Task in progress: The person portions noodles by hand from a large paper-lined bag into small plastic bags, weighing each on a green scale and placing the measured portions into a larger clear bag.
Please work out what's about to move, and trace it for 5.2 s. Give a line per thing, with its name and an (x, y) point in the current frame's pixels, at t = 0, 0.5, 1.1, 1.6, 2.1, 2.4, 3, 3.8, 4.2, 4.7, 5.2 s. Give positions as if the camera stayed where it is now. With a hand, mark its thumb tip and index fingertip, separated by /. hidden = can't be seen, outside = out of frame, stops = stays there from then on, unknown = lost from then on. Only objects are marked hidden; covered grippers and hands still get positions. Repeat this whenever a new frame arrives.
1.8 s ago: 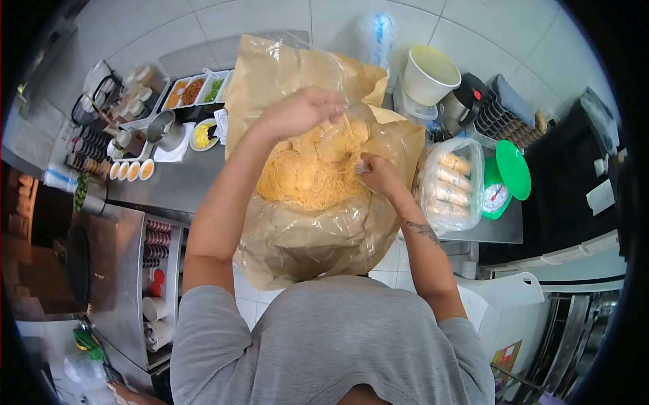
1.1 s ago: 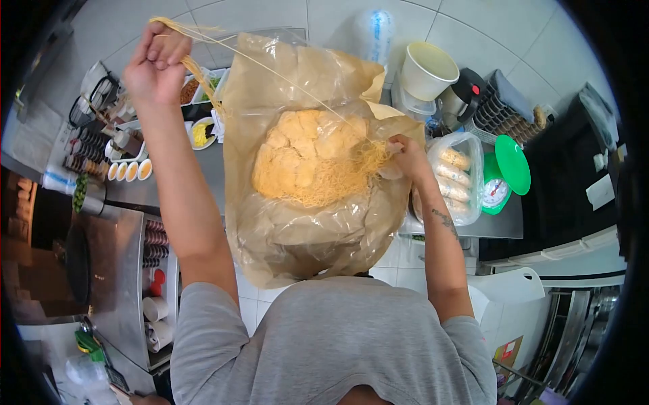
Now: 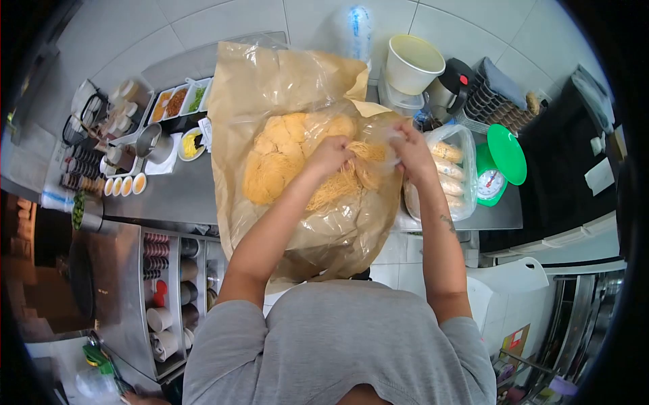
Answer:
small clear plastic noodle bag: (378, 152) (382, 153) (420, 125) (517, 139) (521, 156) (519, 154) (398, 160) (349, 152) (332, 168) (336, 183) (326, 176)
handful of yellow noodles: (357, 164) (382, 142) hidden hidden hidden hidden hidden hidden hidden hidden hidden
left hand: (355, 156)/(356, 154) (378, 142)/(378, 129) (320, 185)/(319, 184) (320, 192)/(320, 181) (324, 191)/(325, 187) (321, 193)/(321, 188) (360, 174)/(372, 160) (353, 133)/(354, 133) (332, 156)/(331, 158) (337, 169)/(341, 172) (347, 157)/(344, 162)
right hand: (395, 135)/(390, 130) (391, 121)/(395, 120) (473, 80)/(465, 82) (552, 122)/(547, 119) (542, 156)/(553, 150) (541, 147)/(542, 144) (440, 125)/(435, 125) (379, 168)/(368, 154) (353, 159)/(344, 150) (342, 173)/(338, 158) (331, 189)/(327, 156)

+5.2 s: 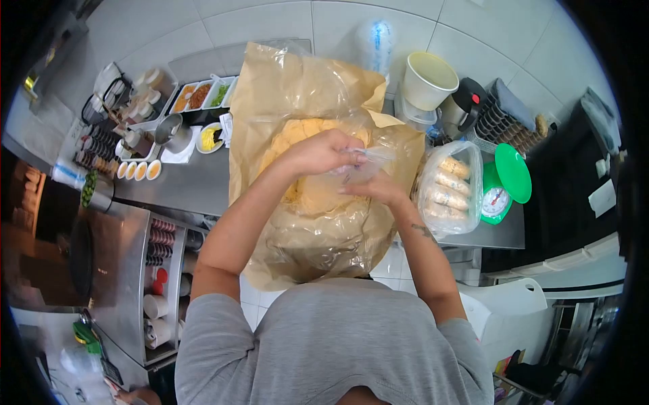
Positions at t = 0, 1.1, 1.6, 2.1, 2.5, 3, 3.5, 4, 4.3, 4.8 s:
small clear plastic noodle bag: (340, 177) (328, 164) (360, 177) (381, 166) (396, 185) (429, 172) (441, 194) (458, 161) (460, 164) (463, 165)
left hand: (361, 161)/(358, 165) (321, 148)/(315, 143) (355, 158)/(358, 164) (374, 171)/(373, 159) (388, 164)/(381, 151) (420, 191)/(420, 160) (432, 191)/(437, 187) (461, 165)/(467, 155) (457, 156)/(460, 151) (455, 167)/(454, 164)
right hand: (342, 191)/(341, 160) (365, 154)/(378, 130) (362, 166)/(356, 157) (385, 164)/(378, 154) (404, 179)/(397, 163) (448, 172)/(443, 162) (441, 192)/(443, 168) (466, 142)/(461, 135) stops

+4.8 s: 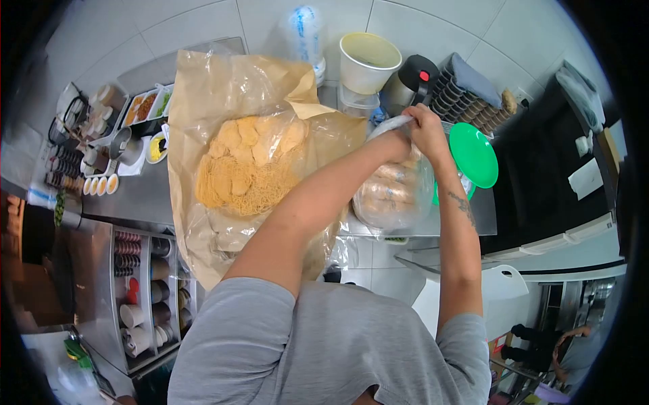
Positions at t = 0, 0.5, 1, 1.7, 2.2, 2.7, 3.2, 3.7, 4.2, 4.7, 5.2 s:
small clear plastic noodle bag: hidden hidden hidden hidden hidden (311, 15) (284, 134) (310, 200) (306, 191) (309, 189) (303, 184)
handful of yellow noodles: hidden hidden hidden hidden hidden hidden hidden (254, 191) (213, 171) (214, 155) (232, 155)
left hand: (401, 153)/(402, 149) (399, 152)/(408, 147) (369, 171)/(368, 133) (315, 59)/(303, 41) outside outside (250, 134)/(233, 116) (255, 195)/(255, 179) (200, 152)/(203, 141) (206, 136)/(217, 128) (228, 142)/(227, 127)
right hand: (413, 121)/(405, 115) (398, 173)/(397, 164) (390, 178)/(392, 157) (394, 219)/(389, 199) (399, 202)/(390, 185) (368, 118)/(377, 93) (323, 137)/(328, 121) (327, 185)/(327, 183) (307, 190)/(308, 192) (313, 182)/(316, 186) (301, 180)/(304, 180)

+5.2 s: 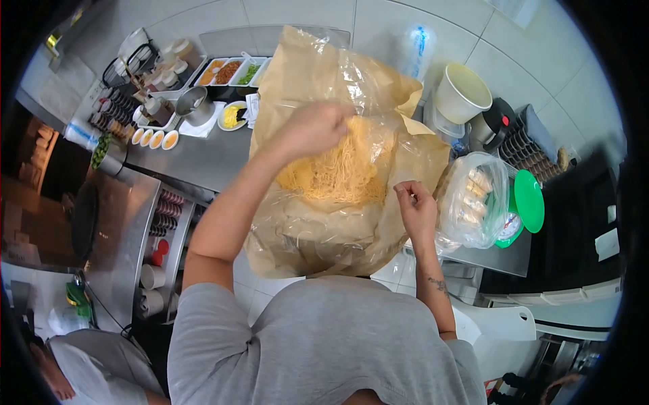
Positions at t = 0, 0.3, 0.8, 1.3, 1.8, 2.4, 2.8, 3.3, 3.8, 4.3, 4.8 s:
small clear plastic noodle bag: (400, 192) (395, 192) (396, 190) (381, 202) (378, 166) (370, 146) (373, 154) (385, 152) (382, 167) (383, 165) (377, 173)
handful of yellow noodles: (347, 147) (351, 70) (346, 167) (326, 112) (326, 156) (351, 179) (364, 166) (374, 167) (378, 175) (375, 155) (327, 67)
left hand: (348, 133)/(347, 118) (359, 13)/(350, 14) (339, 161)/(343, 141) (334, 98)/(338, 82) (322, 135)/(332, 123) (359, 164)/(366, 155) (354, 172)/(350, 142) (376, 151)/(382, 134) (387, 158)/(391, 140) (371, 154)/(374, 138) (303, 24)/(308, 24)
right hand: (400, 188)/(400, 188) (393, 181)/(394, 181) (380, 199)/(385, 175) (353, 217)/(352, 205) (389, 153)/(388, 152) (370, 160)/(368, 152) (388, 124)/(386, 130) (402, 115)/(393, 119) (403, 128)/(395, 130) (386, 163)/(386, 151) (385, 175)/(390, 169)

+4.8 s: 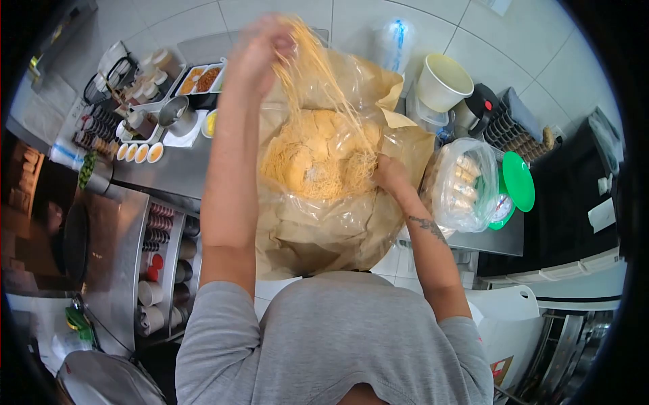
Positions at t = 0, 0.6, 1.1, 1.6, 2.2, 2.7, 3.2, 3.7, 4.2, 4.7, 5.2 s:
small clear plastic noodle bag: (365, 167) (372, 166) (373, 168) (433, 130) (533, 169) (525, 176) (529, 175) (426, 164) (371, 168) (377, 168) (380, 169)
handful of yellow noodles: (309, 66) (321, 151) hidden hidden hidden hidden hidden hidden hidden hidden hidden
left hand: (283, 25)/(288, 24) (321, 147)/(318, 132) (374, 151)/(378, 130) (351, 177)/(350, 175) (352, 190)/(356, 176) (341, 190)/(346, 180) (348, 163)/(349, 158) (326, 91)/(325, 97) outside (356, 181)/(349, 171) (378, 156)/(386, 149)
right hand: (373, 169)/(378, 162) (384, 149)/(387, 147) (389, 129)/(385, 136) (482, 92)/(474, 90) (557, 151)/(551, 149) (536, 170)/(539, 165) (548, 164)/(545, 163) (469, 127)/(463, 132) (392, 136)/(387, 140) (400, 134)/(393, 140) (401, 140)/(395, 139)

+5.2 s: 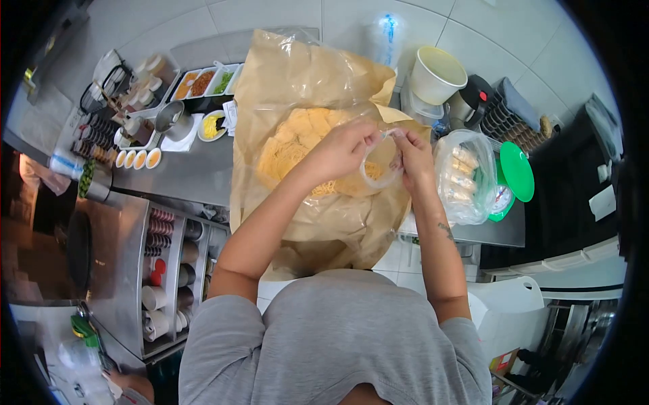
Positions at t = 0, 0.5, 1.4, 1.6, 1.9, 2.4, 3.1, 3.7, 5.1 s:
small clear plastic noodle bag: (375, 164) (364, 163) (362, 150) (377, 136) (350, 138) (331, 139) (359, 156) (367, 161) (460, 183)
left hand: (372, 151)/(380, 144) (345, 160)/(341, 153) (360, 139)/(351, 130) (346, 142)/(327, 126) (343, 142)/(335, 135) (322, 139)/(314, 134) (348, 149)/(352, 141) (362, 162)/(359, 155) (455, 201)/(455, 197)
right hand: (395, 134)/(389, 133) (395, 140)/(387, 135) (353, 146)/(349, 139) (376, 122)/(371, 115) (358, 128)/(351, 126) (339, 143)/(351, 122) (353, 148)/(351, 139) (376, 164)/(367, 148) (472, 198)/(470, 195)

